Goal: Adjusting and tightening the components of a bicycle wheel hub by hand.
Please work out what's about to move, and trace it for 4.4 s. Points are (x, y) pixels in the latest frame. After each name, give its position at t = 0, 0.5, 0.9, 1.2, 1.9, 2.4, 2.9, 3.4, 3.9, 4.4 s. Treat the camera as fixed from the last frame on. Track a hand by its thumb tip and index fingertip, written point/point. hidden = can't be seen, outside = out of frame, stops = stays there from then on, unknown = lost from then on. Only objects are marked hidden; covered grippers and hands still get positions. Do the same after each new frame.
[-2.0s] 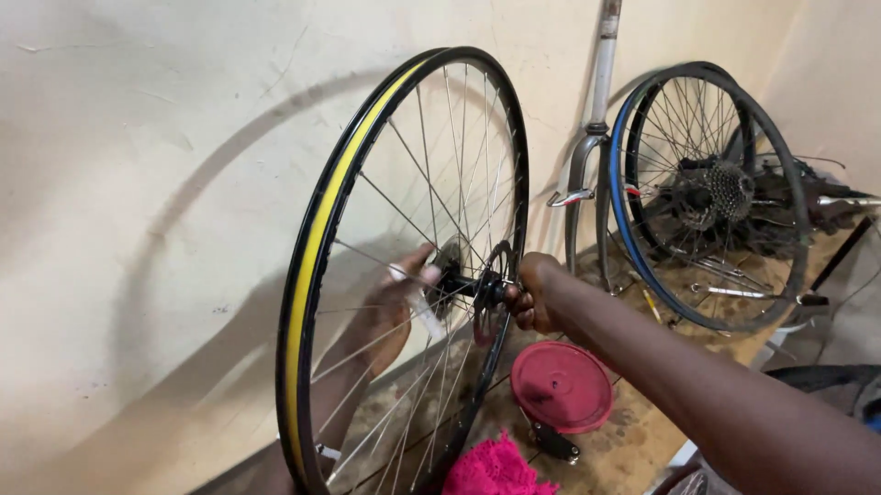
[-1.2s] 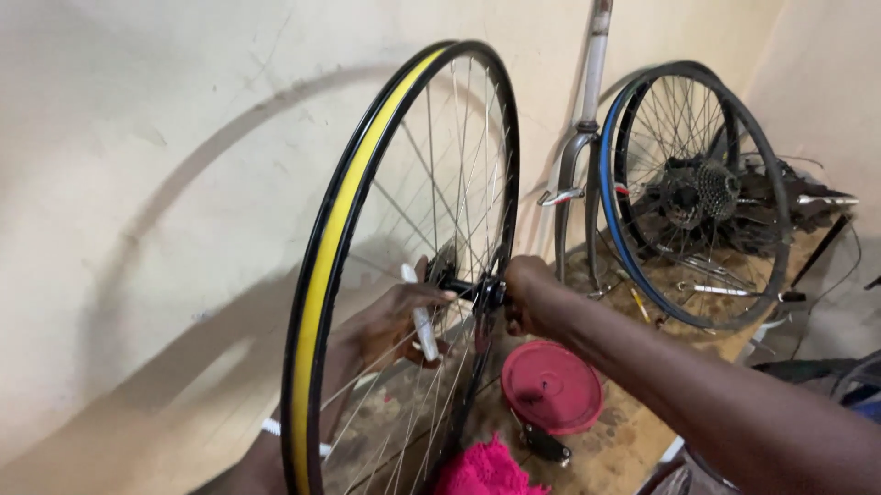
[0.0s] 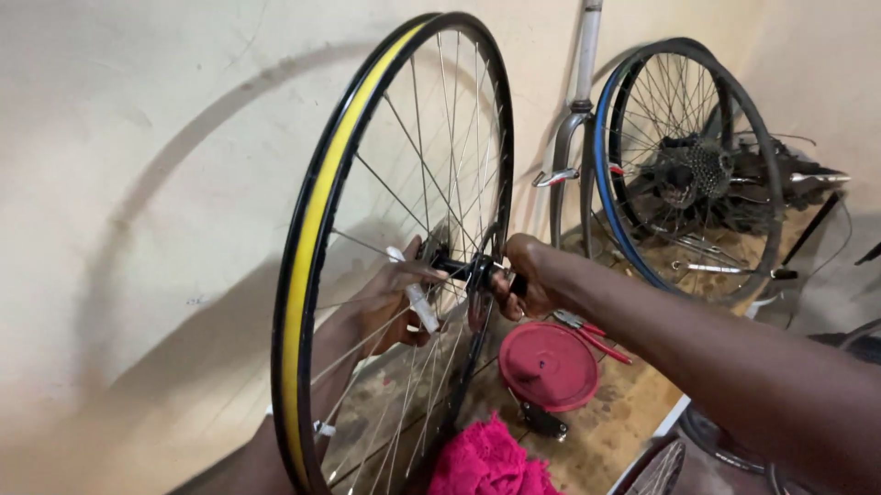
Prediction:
black bicycle wheel with yellow rim tape: (409, 264) (407, 264) (407, 263) (405, 265) (391, 258) (356, 249) (342, 251) (353, 245) (363, 243) (363, 233)
black folding multi-tool: (518, 285) (501, 270) hidden hidden hidden hidden (440, 290) (434, 285) (438, 292) (442, 284)
silver disc brake rotor: (483, 278) (483, 276) (483, 277) (480, 279) (471, 272) (437, 271) (411, 276) (414, 270) (422, 268) (424, 267)
left hand: (404, 284)/(428, 263) (438, 279)/(435, 246) (449, 285)/(420, 246) (442, 290)/(417, 253) (405, 253)/(407, 246) (133, 128)/(283, 156) (187, 175)/(229, 175) (192, 173)/(224, 181) (200, 169)/(230, 183) (198, 164)/(233, 182)
right hand: (503, 258)/(497, 277) (503, 259)/(498, 271) (508, 263)/(496, 270) (503, 259)/(492, 276) (478, 243)/(490, 266) (459, 240)/(452, 262) (437, 232)/(426, 268) (425, 248)/(416, 267) (430, 248)/(424, 274) (442, 249)/(437, 279)

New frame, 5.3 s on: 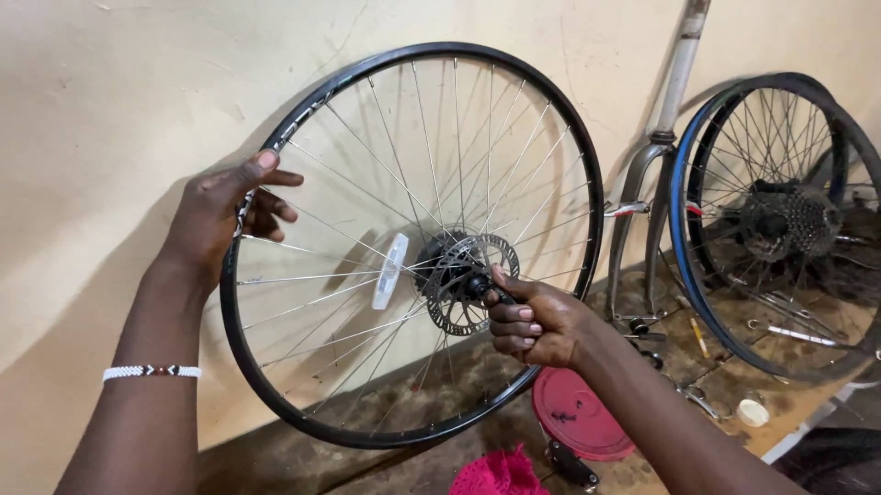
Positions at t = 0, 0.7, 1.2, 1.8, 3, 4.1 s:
black folding multi-tool: (502, 294) (499, 283) (509, 288) (483, 270) (501, 287) (507, 293)
left hand: (274, 152)/(297, 174) (267, 157)/(288, 184) (267, 155)/(286, 181) (271, 160)/(288, 185) (265, 161)/(284, 189) (264, 167)/(282, 197)
right hand: (494, 267)/(489, 295) (494, 299)/(508, 302) (501, 275)/(506, 297) (501, 301)/(490, 284) (504, 282)/(502, 307) (504, 291)/(495, 297)

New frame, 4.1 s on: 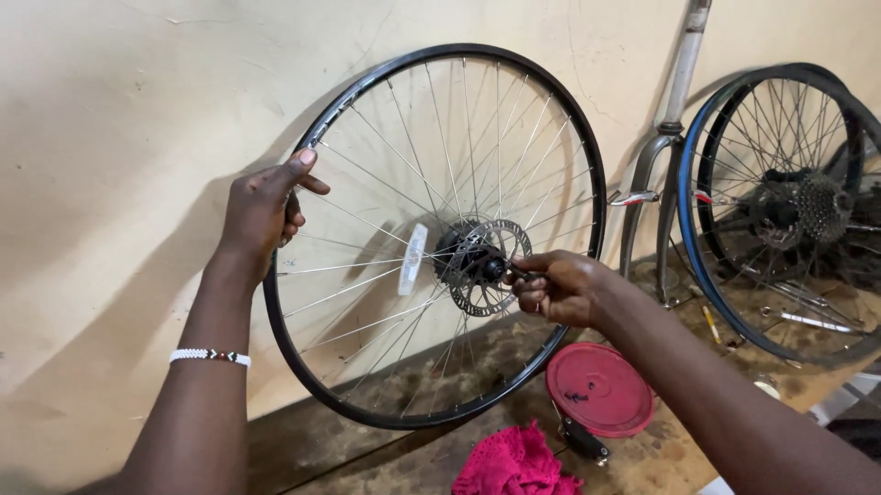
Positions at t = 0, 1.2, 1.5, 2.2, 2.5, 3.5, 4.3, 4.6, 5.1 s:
black folding multi-tool: (522, 272) (526, 276) (513, 263) (519, 271) (519, 272) (522, 286) stops
left hand: (310, 154)/(322, 183) (450, 242)/(428, 246) (452, 243)/(454, 253) (458, 247)/(459, 259) (460, 248)/(456, 265) (505, 260)/(522, 282) (506, 265)/(527, 280) (495, 261)/(518, 283) (509, 287)/(519, 293)
right hand: (519, 270)/(511, 276) (522, 262)/(509, 280) (500, 270)/(516, 264) (509, 261)/(507, 279) (511, 285)/(522, 276) (519, 273)/(520, 279) (528, 266)/(527, 288) (521, 274)/(529, 290) (530, 265)/(527, 307)

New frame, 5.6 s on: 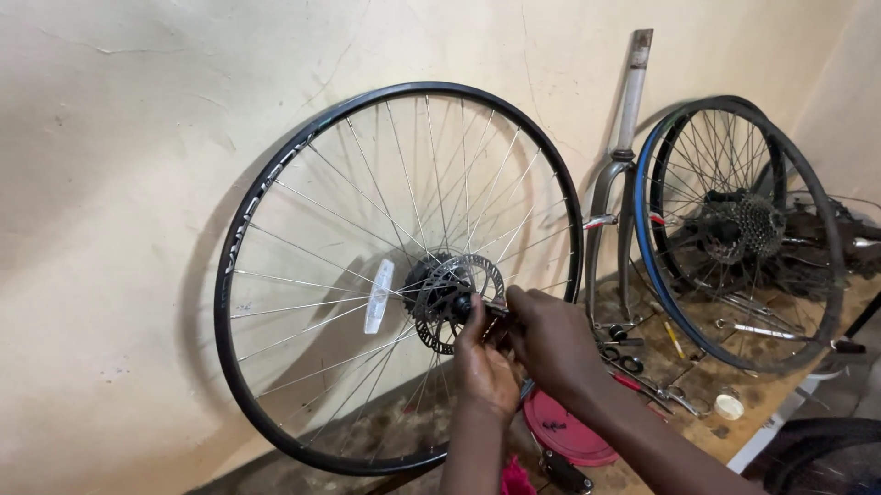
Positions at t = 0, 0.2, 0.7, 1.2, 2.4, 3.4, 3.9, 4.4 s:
left hand: (477, 307)/(500, 320) (479, 296)/(502, 308) (480, 297)/(505, 313) (482, 297)/(496, 291) (483, 306)/(498, 308) (493, 310)/(489, 302) (485, 310)/(493, 308) (462, 298)/(486, 307)
right hand: (511, 319)/(510, 326) (514, 328)/(517, 315) (513, 292)/(510, 323) (502, 306)/(495, 316) (501, 333)/(504, 321) (518, 325)/(507, 288) (508, 300)/(509, 318) (505, 322)/(506, 310)

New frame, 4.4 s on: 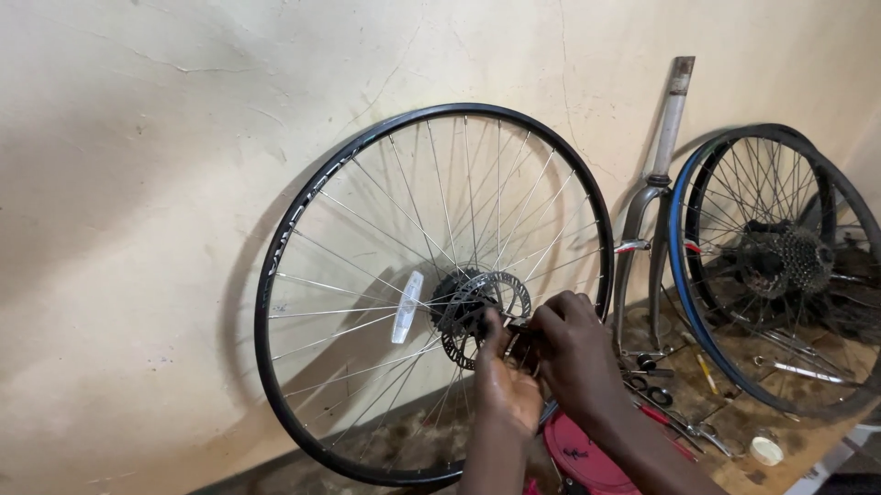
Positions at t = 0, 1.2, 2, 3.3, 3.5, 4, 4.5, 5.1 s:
black folding multi-tool: (522, 344) (535, 377) (514, 399) (508, 415) (504, 413) (569, 436) hidden hidden
left hand: (491, 313)/(514, 324) (532, 385)/(527, 362) (504, 388)/(507, 379) (499, 398)/(502, 390) (497, 396)/(497, 391) (570, 419)/(572, 410) (548, 409)/(550, 418) (477, 341)/(469, 322)
right hand: (533, 341)/(534, 328) (494, 310)/(505, 319) (505, 302)/(505, 321) (498, 310)/(502, 309) (506, 311)/(507, 306) (598, 419)/(590, 412) (604, 416)/(597, 424) (501, 350)/(513, 324)

